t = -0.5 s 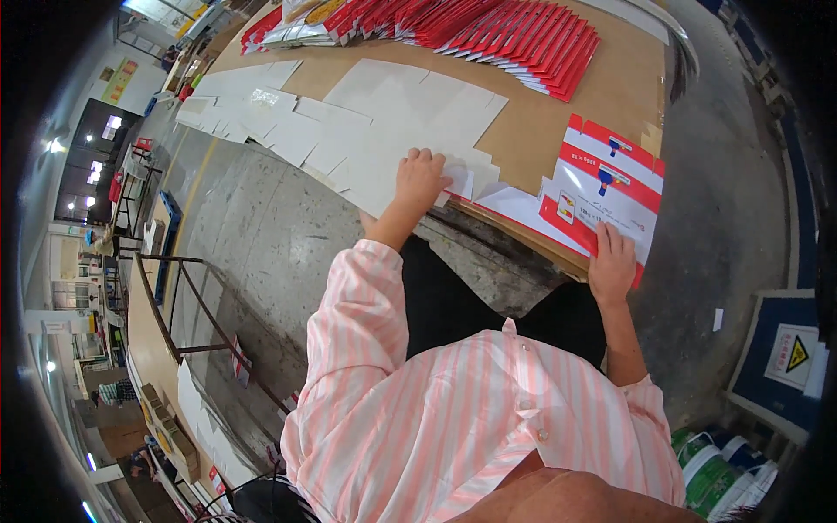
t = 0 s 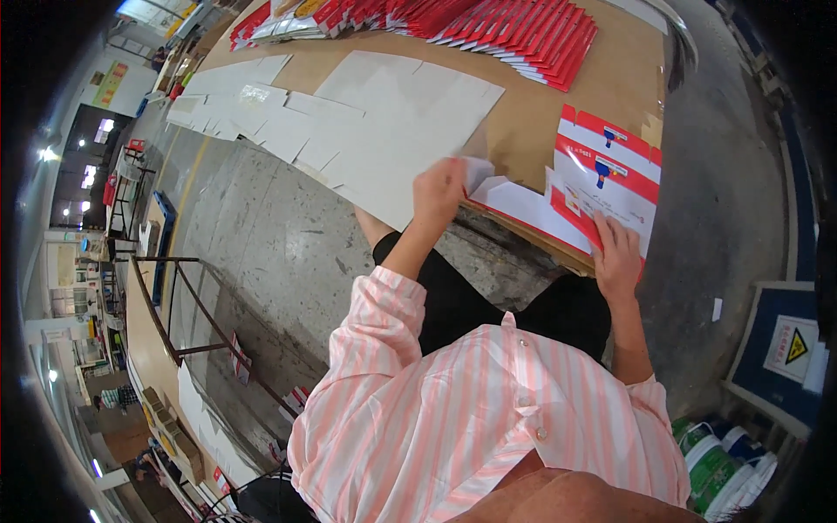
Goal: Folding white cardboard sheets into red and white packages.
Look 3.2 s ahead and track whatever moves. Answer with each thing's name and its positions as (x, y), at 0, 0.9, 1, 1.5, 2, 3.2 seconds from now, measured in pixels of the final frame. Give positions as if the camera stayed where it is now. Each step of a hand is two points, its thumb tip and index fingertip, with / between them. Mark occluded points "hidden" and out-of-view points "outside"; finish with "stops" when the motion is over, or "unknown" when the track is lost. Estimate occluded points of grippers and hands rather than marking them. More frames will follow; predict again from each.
red and white cardboard package: (598, 187) (607, 200) (607, 208) (622, 129) (574, 57) (593, 52)
flat white cardboard sheet: (392, 133) (392, 133) (392, 133) (392, 133) (392, 133) (551, 191)
left hand: (460, 171)/(464, 170) (538, 218)/(547, 202) (550, 246)/(556, 227) (501, 188)/(501, 178) (499, 192)/(501, 176) (459, 210)/(463, 184)
right hand: (594, 246)/(600, 216) (554, 272)/(550, 263) (572, 273)/(568, 260) (678, 168)/(677, 150) (577, 70)/(590, 63) (623, 278)/(626, 267)

